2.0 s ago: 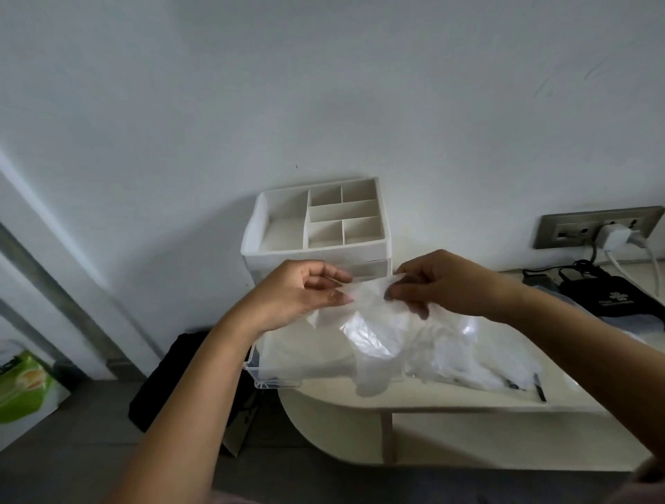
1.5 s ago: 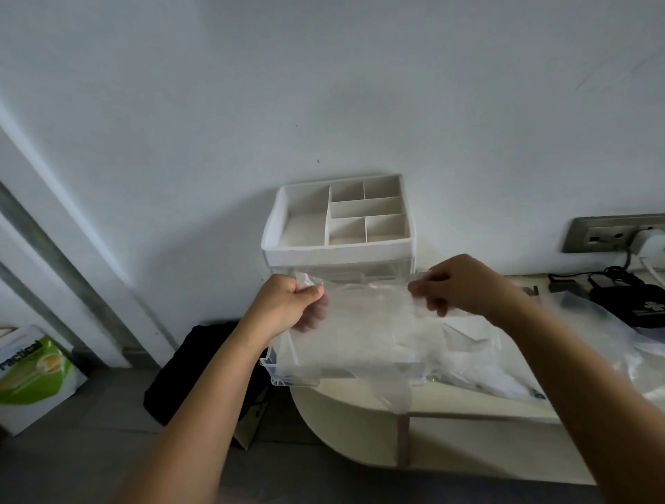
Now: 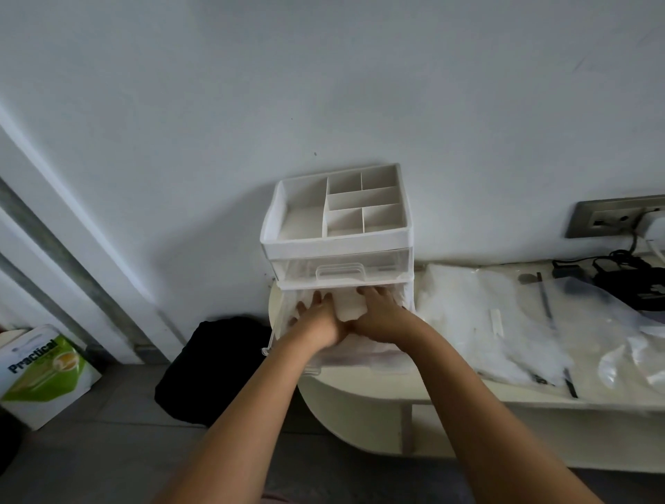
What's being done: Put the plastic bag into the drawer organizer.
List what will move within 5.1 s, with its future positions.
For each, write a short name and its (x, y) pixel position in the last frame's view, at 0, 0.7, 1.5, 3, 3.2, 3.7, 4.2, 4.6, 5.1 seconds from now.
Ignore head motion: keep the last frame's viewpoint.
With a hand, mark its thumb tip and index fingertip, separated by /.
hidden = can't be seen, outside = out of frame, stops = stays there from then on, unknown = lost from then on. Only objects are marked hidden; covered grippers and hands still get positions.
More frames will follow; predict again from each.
clear plastic glove-shaped bag: (608, 338) (608, 338) (608, 338) outside outside (591, 320) (480, 366) (385, 319) (344, 321)
left hand: (358, 322)/(332, 292) (371, 344)/(330, 287) (573, 324)/(544, 328) (587, 370)/(528, 313) (627, 334)/(540, 259) (529, 275)/(530, 286) (487, 289)/(474, 312) (349, 276)/(349, 296) (306, 283)/(312, 306)
right hand: (350, 324)/(358, 283) (409, 297)/(405, 304) (618, 335)/(625, 303) (647, 298)/(652, 308) (653, 278)/outside (628, 301)/(620, 313) (483, 321)/(465, 292) (419, 265)/(426, 285) (356, 280)/(353, 272)

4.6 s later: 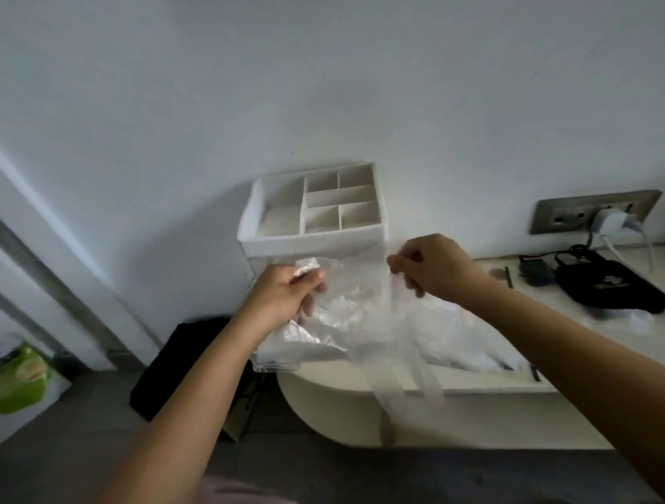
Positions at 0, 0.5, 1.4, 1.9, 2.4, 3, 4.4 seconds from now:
clear plastic glove-shaped bag: (359, 312) (319, 316) (328, 317) (331, 317) (327, 322) (346, 317) (346, 317)
clear plastic glove-shaped bag: (618, 324) (618, 324) (618, 324) (618, 324) (618, 324) hidden (644, 325)
left hand: (325, 272)/(325, 291) (283, 280)/(289, 303) (312, 297)/(316, 306) (339, 340)/(308, 288) (338, 342)/(320, 287) (329, 302)/(311, 317) (528, 350)/(494, 317)
right hand: (391, 260)/(398, 279) (331, 276)/(328, 268) (308, 335)/(306, 295) (370, 331)/(357, 308) (356, 339)/(352, 321) (419, 295)/(445, 311) (602, 308)/(602, 313)

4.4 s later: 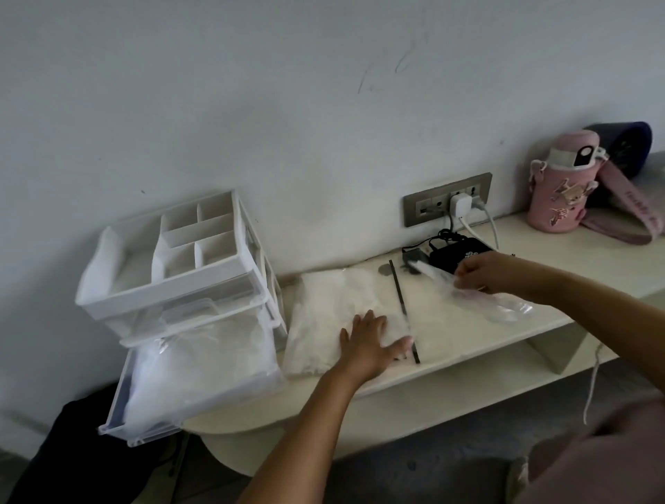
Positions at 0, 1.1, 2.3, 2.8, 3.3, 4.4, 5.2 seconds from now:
clear plastic glove-shaped bag: (480, 296) (335, 331) (305, 364) (269, 354) (220, 341) (250, 339) (231, 352)
left hand: (408, 338)/(383, 311) (300, 281)/(306, 292) (265, 329)/(263, 305) (254, 312)/(240, 320) (151, 331)/(157, 345) (181, 345)/(192, 353) (218, 380)/(190, 328)
right hand: (456, 285)/(457, 290) (342, 316)/(347, 315) (285, 327)/(277, 346) (250, 341)/(250, 314) (246, 271)/(259, 278) (193, 374)/(193, 347) (225, 358)/(226, 307)

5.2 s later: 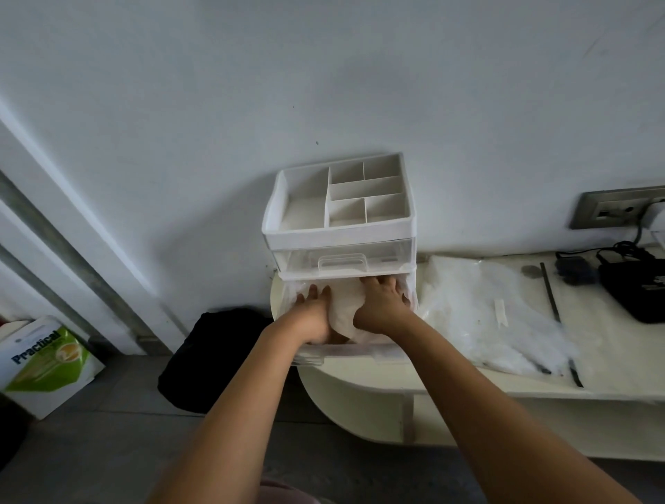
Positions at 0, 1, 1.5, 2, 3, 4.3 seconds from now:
clear plastic glove-shaped bag: (348, 312) (334, 321) stops
clear plastic glove-shaped bag: hidden hidden hidden (557, 342) outside (419, 304)
left hand: (348, 334)/(326, 280) (471, 293)/(439, 312) (541, 350)/(508, 309) (559, 365)/(504, 309) (552, 284)/(517, 281) (407, 283)/(401, 254)
right hand: (364, 316)/(367, 269) (557, 306)/(587, 314) (598, 362)/(590, 328) (579, 347)/(572, 323) outside (435, 277)/(426, 286)

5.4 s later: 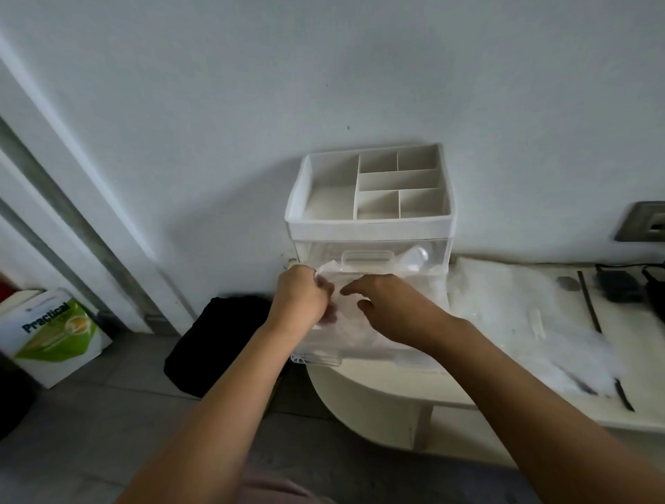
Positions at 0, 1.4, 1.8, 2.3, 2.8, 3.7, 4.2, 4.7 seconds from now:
clear plastic glove-shaped bag: (359, 301) (368, 311) (379, 310) (352, 315) stops
clear plastic glove-shaped bag: hidden hidden hidden hidden hidden hidden (574, 340) (664, 288)
left hand: (324, 282)/(327, 298) (368, 336)/(348, 286) (370, 336)/(349, 286) (508, 301)/(474, 320) (587, 348)/(569, 332) (579, 368)/(540, 323) (577, 363)/(533, 323) (571, 365)/(529, 324)
right hand: (356, 298)/(336, 283) (378, 344)/(390, 297) (406, 314)/(402, 289) (590, 322)/(631, 337) (623, 364)/(651, 378) (598, 360)/(584, 333) (613, 322)/(610, 324) outside

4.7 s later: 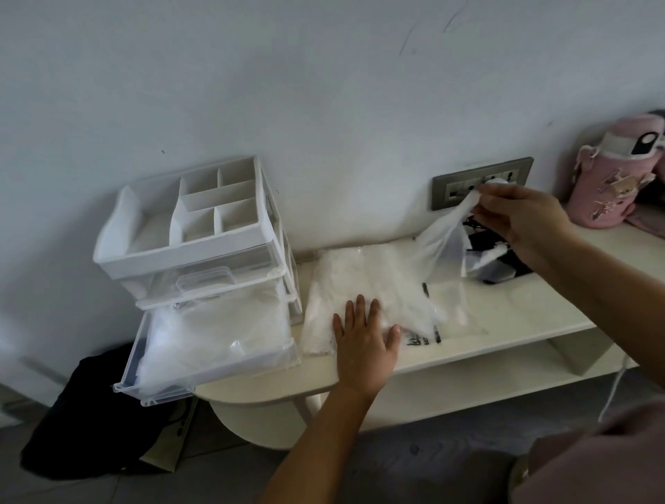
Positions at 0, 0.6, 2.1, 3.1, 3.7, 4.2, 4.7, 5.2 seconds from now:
clear plastic glove-shaped bag: (445, 244) (496, 274) (357, 286) (225, 304) (217, 318) (214, 339) (222, 325) (236, 325)
clear plastic glove-shaped bag: (457, 260) (511, 284) (444, 294) (378, 299) stops
left hand: (399, 325)/(376, 297) (457, 270)/(422, 217) (362, 208)/(347, 227) (178, 241)/(179, 264) (171, 290)/(154, 310) (202, 314)/(200, 317) (224, 344)/(211, 317) (219, 356)/(211, 326)
right hand: (484, 199)/(480, 190) (498, 203)/(491, 186) (428, 261)/(427, 262) (265, 258)/(278, 269) (207, 331)/(179, 316) (210, 360)/(204, 335) (228, 356)/(232, 301) (222, 321)/(216, 307)

